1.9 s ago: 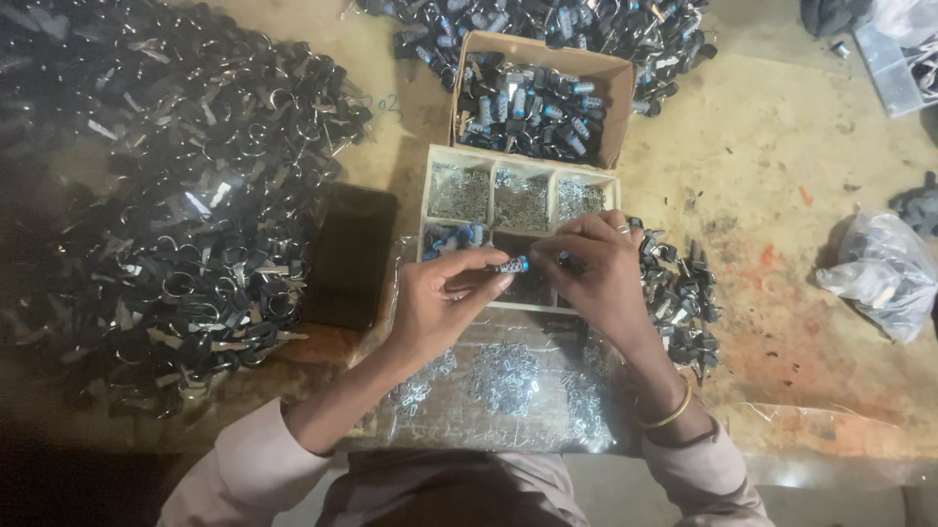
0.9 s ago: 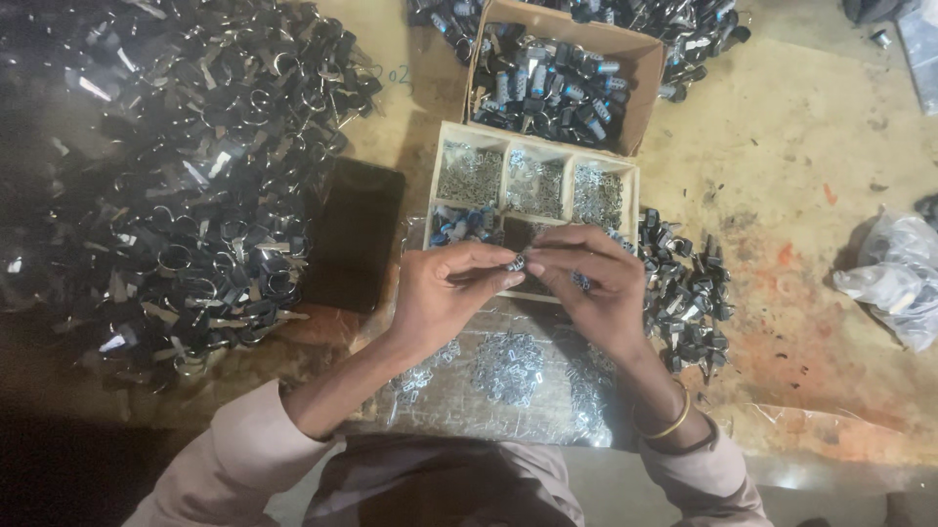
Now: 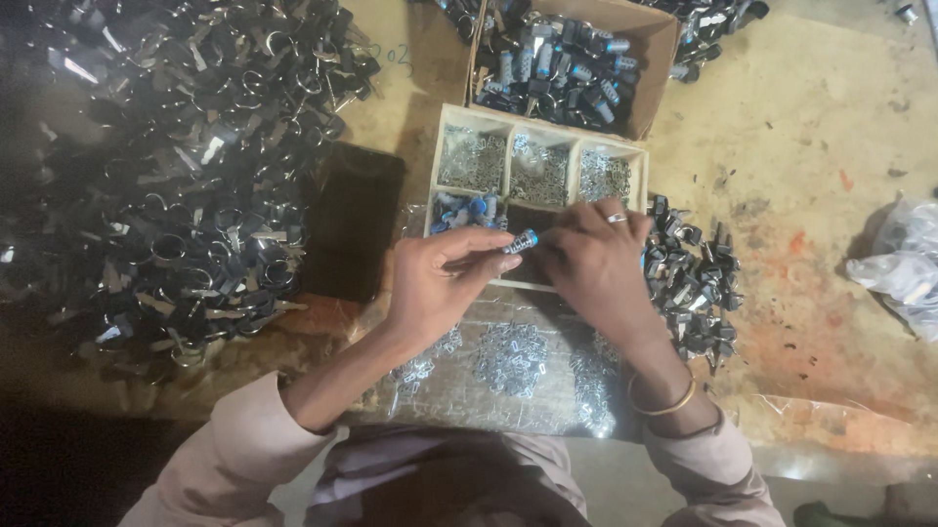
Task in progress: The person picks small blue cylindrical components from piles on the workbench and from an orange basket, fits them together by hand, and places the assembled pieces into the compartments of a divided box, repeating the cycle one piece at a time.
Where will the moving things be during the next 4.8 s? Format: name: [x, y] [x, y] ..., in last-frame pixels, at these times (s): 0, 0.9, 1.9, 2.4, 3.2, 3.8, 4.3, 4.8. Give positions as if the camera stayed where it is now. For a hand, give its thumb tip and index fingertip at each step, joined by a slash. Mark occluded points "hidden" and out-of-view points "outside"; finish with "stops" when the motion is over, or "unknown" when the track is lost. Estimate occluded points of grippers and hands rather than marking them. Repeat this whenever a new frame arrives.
grey lock cylinder with blue cap: [522, 242] [513, 258] [518, 259] [517, 258] stops
right hand: [538, 250]/[544, 241] [529, 263]/[520, 249] [537, 263]/[528, 253] [533, 263]/[523, 249] [552, 235]/[559, 228] [535, 255]/[526, 245] [542, 253]/[528, 241] [541, 251]/[532, 237]

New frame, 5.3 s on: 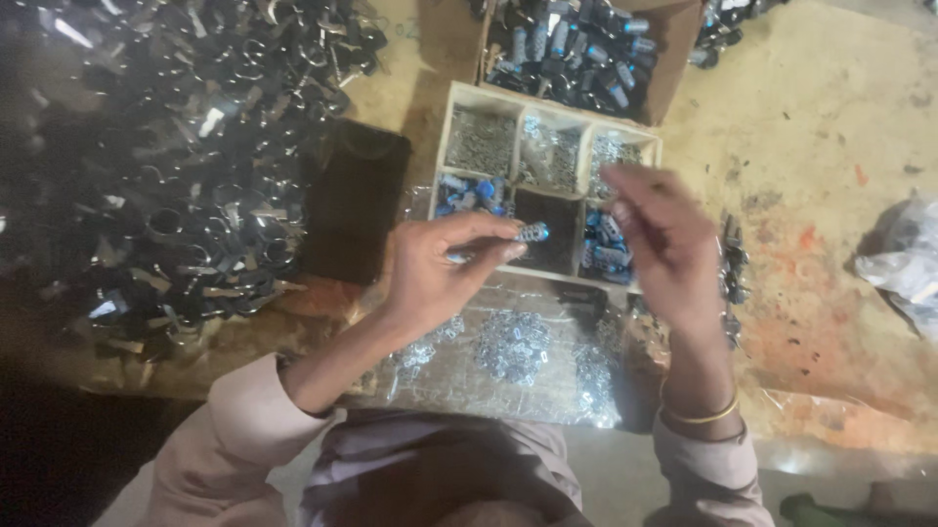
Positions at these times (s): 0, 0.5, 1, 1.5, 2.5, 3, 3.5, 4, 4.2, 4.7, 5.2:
grey lock cylinder with blue cap: [532, 233] [521, 243] [459, 401] [470, 406] [467, 398] [445, 393] [491, 401] [495, 406] [492, 408] [483, 405] [490, 401]
left hand: [512, 247]/[514, 229] [503, 259]/[502, 235] [448, 414]/[443, 388] [458, 423]/[455, 399] [455, 415]/[454, 391] [438, 413]/[431, 391] [481, 422]/[481, 396] [481, 425]/[483, 405] [476, 425]/[477, 402] [467, 425]/[469, 399] [473, 421]/[477, 396]
right hand: [618, 219]/[602, 181] [598, 314]/[604, 301] [537, 419]/[564, 370] [540, 434]/[539, 406] [493, 411]/[483, 380] [497, 430]/[484, 404] [517, 412]/[517, 402] [508, 424]/[516, 408] [560, 380]/[568, 353] [541, 445]/[536, 423] [512, 416]/[516, 394]

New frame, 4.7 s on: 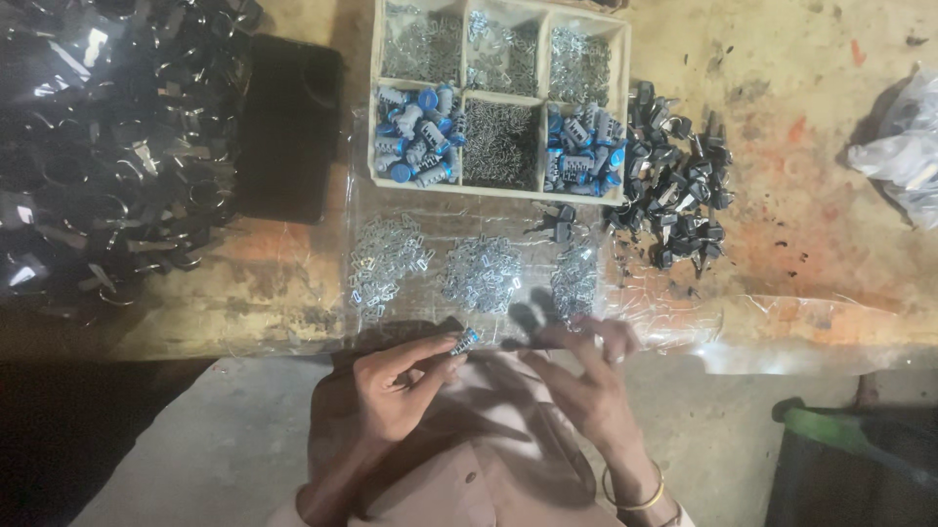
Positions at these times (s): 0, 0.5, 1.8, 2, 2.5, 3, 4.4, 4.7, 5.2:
grey lock cylinder with blue cap: [465, 341] [471, 336] [460, 340] [459, 337] [466, 331] [415, 327] [468, 334] [468, 337] [426, 332]
left hand: [451, 362]/[449, 336] [456, 358]/[457, 333] [449, 360]/[444, 334] [451, 356]/[444, 331] [453, 353]/[451, 328] [408, 349]/[400, 326] [457, 355]/[452, 330] [455, 356]/[454, 331] [417, 355]/[414, 332]
right hand: [526, 374]/[519, 353] [494, 349]/[496, 326] [524, 347]/[540, 295] [525, 372]/[516, 354] [482, 352]/[486, 331] [440, 318]/[443, 272] [502, 340]/[500, 329] [484, 352]/[490, 333] [457, 340]/[455, 299]

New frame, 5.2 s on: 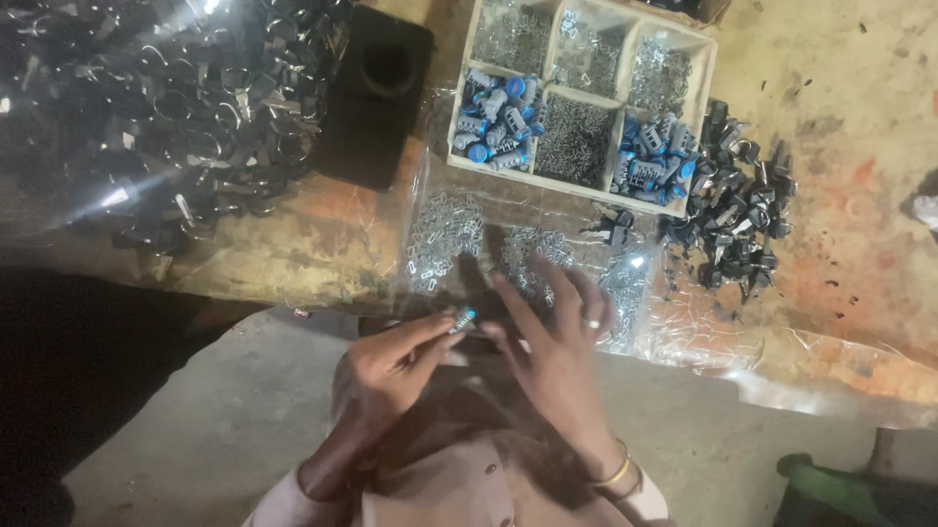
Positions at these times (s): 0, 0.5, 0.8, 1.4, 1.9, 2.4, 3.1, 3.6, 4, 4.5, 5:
grey lock cylinder with blue cap: [462, 321] [483, 324] [490, 325] [499, 348] [497, 332] [488, 348] [489, 336] [496, 345] [494, 329] hidden hidden
black-headed key set: [617, 227] [617, 227] [617, 227] [617, 227] [564, 324] [516, 351] [557, 340] [522, 352] [524, 333] hidden hidden
left hand: [449, 342]/[450, 318] [466, 342]/[468, 319] [473, 345]/[477, 324] [494, 358]/[496, 339] [486, 343]/[486, 327] [489, 348]/[482, 337] [478, 336]/[425, 336] [481, 347]/[431, 346] [444, 326]/[432, 317] [459, 340]/[459, 319] [532, 262]/[534, 255]
right hand: [492, 333]/[498, 291] [518, 346]/[518, 331] [497, 347]/[509, 332] [588, 271]/[597, 243] [578, 330]/[594, 317] [515, 354]/[524, 352] [553, 346]/[557, 332] [533, 369]/[522, 355] [545, 356]/[533, 341] [715, 171]/[720, 145] [789, 230]/[800, 235]

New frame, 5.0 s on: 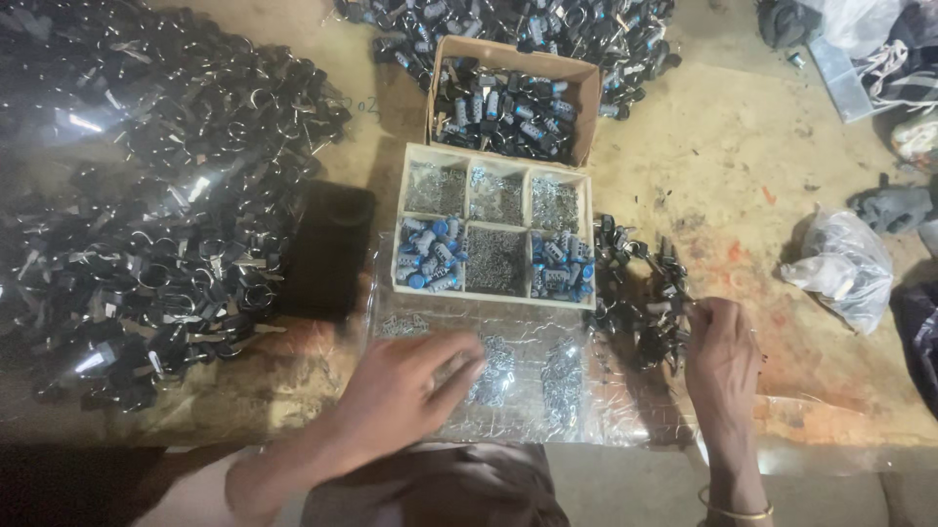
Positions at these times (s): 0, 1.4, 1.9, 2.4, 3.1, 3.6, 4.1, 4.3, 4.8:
grey lock cylinder with blue cap: hidden [468, 254] [481, 271] [486, 276] [486, 280] stops
black-headed key set: [684, 306] hidden [542, 333] stops
left hand: [476, 368]/[479, 361] [470, 265]/[468, 231] [475, 287]/[475, 259] [484, 290]/[480, 266] [484, 292]/[482, 273] stops
right hand: [691, 308]/[701, 311] [501, 268]/[501, 260] [508, 264]/[510, 257] [504, 272]/[497, 266] [506, 277]/[499, 272] [499, 283]/[490, 278] [507, 280]/[499, 271] [508, 279]/[497, 274] [499, 285]/[489, 274]

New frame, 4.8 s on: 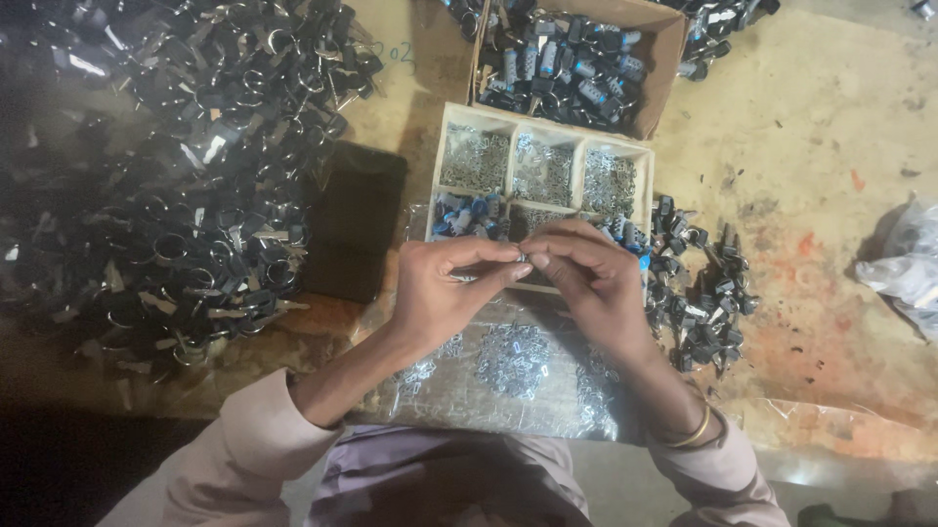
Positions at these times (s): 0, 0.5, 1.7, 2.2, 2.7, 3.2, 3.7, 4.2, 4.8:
right hand: [538, 260]/[528, 247] [550, 248]/[552, 241] [546, 259]/[536, 250] [556, 245]/[548, 235] [558, 229]/[561, 216] [550, 236]/[550, 224] [552, 241]/[560, 227] [564, 226]/[570, 220] [551, 256]/[546, 247]

